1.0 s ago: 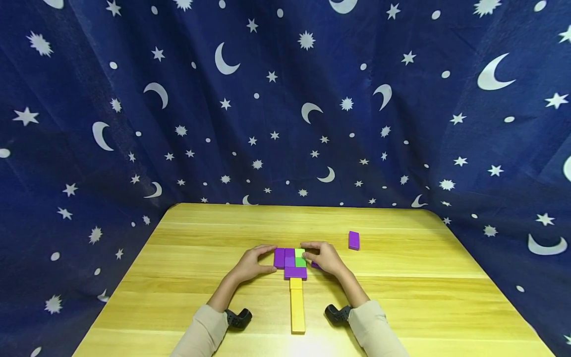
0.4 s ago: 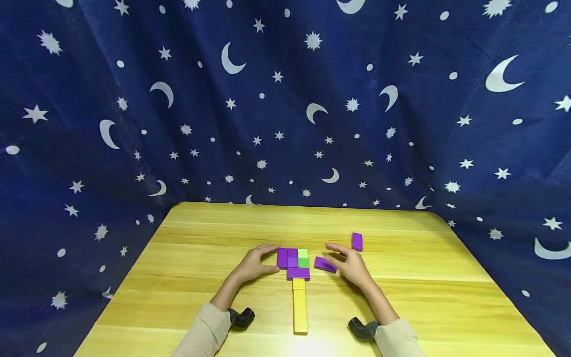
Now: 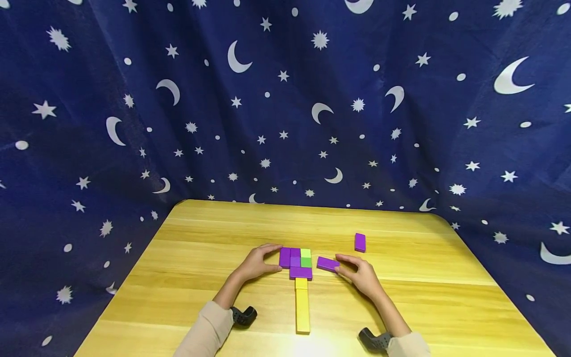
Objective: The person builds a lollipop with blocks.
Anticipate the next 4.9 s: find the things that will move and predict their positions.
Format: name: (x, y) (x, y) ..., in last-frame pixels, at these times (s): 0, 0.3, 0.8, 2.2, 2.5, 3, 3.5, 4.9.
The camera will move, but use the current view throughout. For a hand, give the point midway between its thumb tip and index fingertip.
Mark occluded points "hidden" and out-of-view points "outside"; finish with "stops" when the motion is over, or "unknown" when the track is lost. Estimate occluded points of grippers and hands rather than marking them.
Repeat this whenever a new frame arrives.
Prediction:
purple rectangular block: (328, 264) (328, 264) (330, 263) (301, 243) stops
right hand: (343, 265) (343, 268) (345, 266) (314, 244) (313, 245) (313, 246) (313, 246) (345, 241)

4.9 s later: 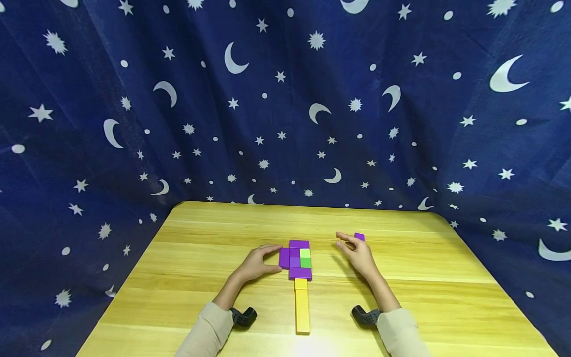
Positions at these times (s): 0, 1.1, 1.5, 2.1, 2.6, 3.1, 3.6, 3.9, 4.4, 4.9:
purple rectangular block: (360, 239) (360, 242) (358, 243) (343, 244) (321, 252) (320, 258) stops
right hand: (344, 240) (369, 243) (369, 245) (353, 247) (329, 254) (327, 261) stops

